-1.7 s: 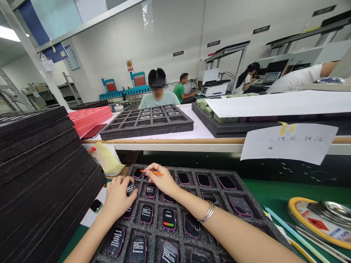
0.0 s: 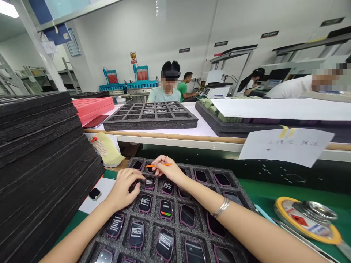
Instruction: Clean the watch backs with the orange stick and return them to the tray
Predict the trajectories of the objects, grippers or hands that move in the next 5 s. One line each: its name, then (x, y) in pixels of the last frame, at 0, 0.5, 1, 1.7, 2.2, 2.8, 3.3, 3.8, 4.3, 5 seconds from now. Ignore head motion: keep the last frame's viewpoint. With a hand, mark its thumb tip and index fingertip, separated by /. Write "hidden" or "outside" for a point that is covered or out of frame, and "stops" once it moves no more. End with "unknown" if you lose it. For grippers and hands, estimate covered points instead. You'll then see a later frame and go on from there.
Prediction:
orange stick: (159, 165) (168, 170) (166, 173) (165, 176) (192, 171) (193, 169) (186, 179) stops
purple smartwatch: (133, 186) hidden hidden hidden hidden (132, 178) stops
left hand: (139, 184)/(145, 179) (153, 187)/(153, 183) (149, 188)/(149, 176) (150, 186)/(152, 178) (159, 177)/(157, 180) (174, 191)/(173, 187) (168, 191)/(168, 186) (169, 191)/(168, 187) (167, 193)/(166, 182) (166, 193)/(163, 182)
right hand: (150, 161)/(152, 164) (159, 163)/(161, 168) (157, 173)/(159, 176) (158, 174)/(161, 177) (184, 165)/(183, 170) (185, 164)/(185, 171) (179, 178)/(179, 179) (178, 179)/(178, 180) stops

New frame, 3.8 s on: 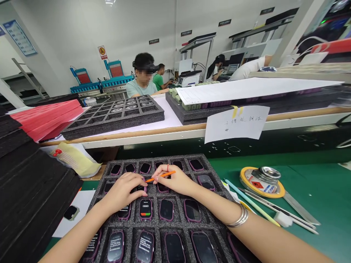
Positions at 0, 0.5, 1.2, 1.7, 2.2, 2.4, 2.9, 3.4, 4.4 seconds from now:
orange stick: (160, 177) (161, 177) (160, 177) (160, 178) (159, 184) (159, 193) (161, 196) (161, 197) (159, 187)
purple smartwatch: (146, 208) (146, 208) (146, 208) (146, 208) (140, 213) (141, 213) (139, 212) (139, 210) (120, 213)
purple smartwatch: (124, 211) (124, 211) (124, 211) (124, 211) hidden hidden hidden hidden (118, 214)
left hand: (147, 192)/(146, 188) (146, 193)/(144, 183) (146, 193)/(141, 184) (146, 194)/(143, 183) (149, 228)/(149, 217) (147, 226)/(149, 214) (145, 222)/(145, 212) (144, 221)/(141, 200) (122, 217)/(125, 210)
right hand: (153, 178)/(154, 179) (153, 178)/(154, 179) (153, 179)/(153, 181) (153, 179)/(156, 181) (151, 185)/(152, 186) (150, 193)/(151, 195) (150, 198)/(156, 199) (152, 200)/(156, 201) (147, 188)/(151, 188)

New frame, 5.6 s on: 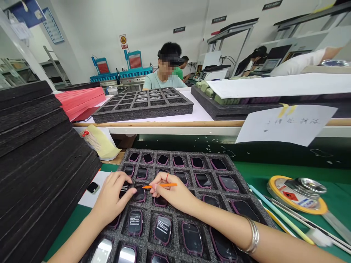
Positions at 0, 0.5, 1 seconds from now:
orange stick: (160, 186) (145, 184) (144, 191)
left hand: (135, 190)/(132, 184) (129, 190)/(128, 186) (123, 192)/(127, 185)
right hand: (152, 186)/(153, 187) (137, 184)/(138, 185) (138, 191)/(137, 193)

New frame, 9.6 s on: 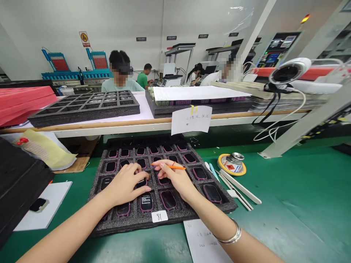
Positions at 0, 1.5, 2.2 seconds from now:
orange stick: (169, 167) (163, 172) (138, 167)
purple smartwatch: hidden (125, 180) (114, 176)
left hand: (150, 188)/(148, 181) (136, 184)/(131, 181) (124, 188)/(123, 177)
right hand: (159, 162)/(153, 165) (152, 167)/(156, 173) (130, 163)/(135, 169)

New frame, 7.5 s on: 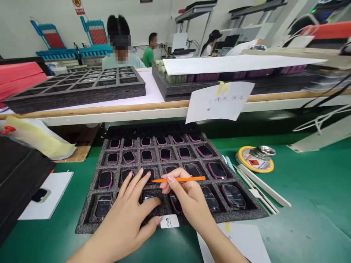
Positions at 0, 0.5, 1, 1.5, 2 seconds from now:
orange stick: (179, 180) (176, 190) (174, 191) (159, 196) (144, 195)
purple smartwatch: (150, 201) (149, 204) (151, 208) (151, 208) hidden
left hand: (152, 213)/(159, 202) (153, 218)/(151, 205) (141, 211)/(137, 209) (123, 216)/(126, 207) (124, 216)/(119, 196)
right hand: (168, 174)/(164, 182) (163, 186)/(163, 198) (161, 188)/(162, 199) (144, 191)/(141, 195) (131, 192)/(131, 203)

